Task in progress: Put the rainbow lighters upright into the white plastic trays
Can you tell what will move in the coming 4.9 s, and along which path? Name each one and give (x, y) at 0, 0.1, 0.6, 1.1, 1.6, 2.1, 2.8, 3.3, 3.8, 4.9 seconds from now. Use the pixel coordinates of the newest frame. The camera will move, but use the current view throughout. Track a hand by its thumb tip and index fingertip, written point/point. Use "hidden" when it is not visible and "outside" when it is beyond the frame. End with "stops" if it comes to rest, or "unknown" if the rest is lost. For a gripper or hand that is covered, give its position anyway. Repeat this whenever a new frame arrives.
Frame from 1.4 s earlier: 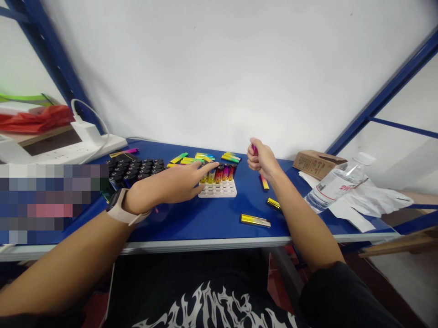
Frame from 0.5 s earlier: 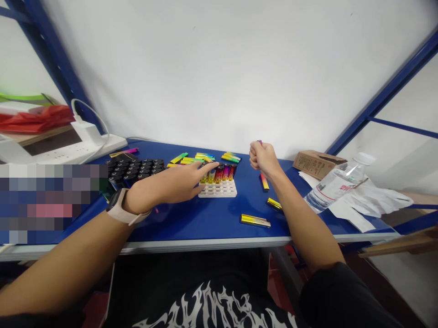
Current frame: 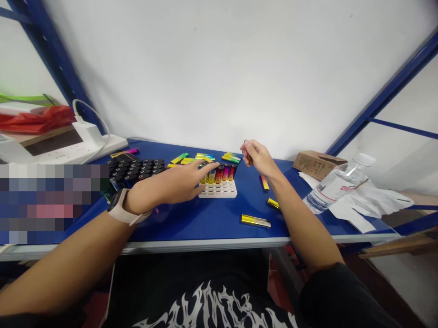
purple-yellow lighter: (248, 155) (247, 157) (239, 162) (230, 167) (227, 172) stops
right hand: (244, 138)/(243, 151) (242, 141)/(245, 153) (233, 149)/(238, 155) (224, 158)/(229, 161) (220, 170)/(222, 166) (223, 167)/(223, 164) (224, 166)/(224, 166) (226, 167)/(226, 168) (227, 165)/(223, 166) (237, 156)/(233, 157)

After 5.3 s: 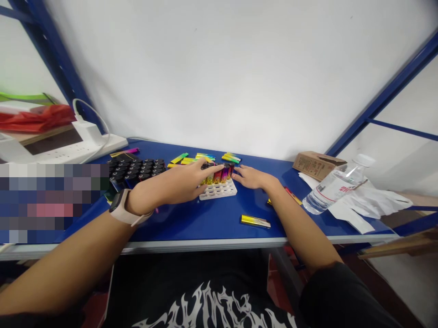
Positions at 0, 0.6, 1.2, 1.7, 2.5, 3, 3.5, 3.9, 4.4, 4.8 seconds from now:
red-yellow lighter: hidden hidden (264, 183) (259, 182) (253, 167) (249, 159) (251, 156) stops
right hand: (228, 176)/(230, 173) (247, 201)/(246, 186) (262, 191)/(260, 182) (258, 186)/(258, 181) (248, 168)/(246, 169) (243, 158)/(243, 163) (243, 157)/(245, 156) (240, 154)/(250, 162) (242, 152)/(249, 160) (249, 148)/(254, 162)

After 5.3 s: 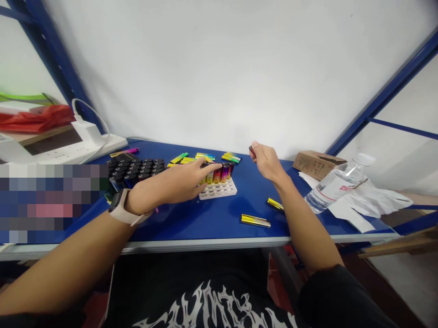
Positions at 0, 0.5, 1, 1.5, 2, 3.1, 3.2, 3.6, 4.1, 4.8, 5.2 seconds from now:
red-yellow lighter: (253, 151) (247, 153) (236, 168) (232, 173) (233, 173) (232, 173) stops
right hand: (252, 144)/(255, 160) (239, 151)/(246, 158) (232, 163)/(235, 166) (232, 171)/(238, 171) (234, 167)/(238, 168) (233, 168)/(236, 170) (232, 168)/(234, 169) (233, 169)/(234, 170) (231, 171)/(233, 169) (247, 220)/(249, 207) (240, 222)/(244, 212)

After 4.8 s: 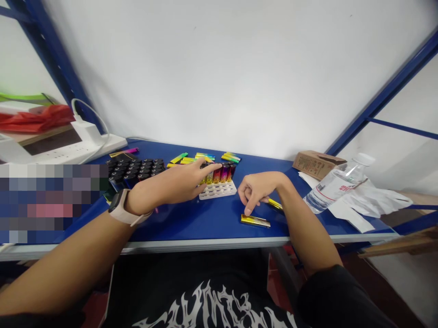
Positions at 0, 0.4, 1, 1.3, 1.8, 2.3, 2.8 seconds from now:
yellow-silver lighter: (255, 220) (252, 219) (246, 207) (230, 182) (240, 143) (226, 174) (185, 277)
right hand: (247, 220)/(249, 207) (240, 222)/(244, 212) (237, 209)/(241, 201) (232, 176)/(238, 172) (244, 148)/(245, 145) (232, 158)/(234, 159) (221, 188)/(220, 188)

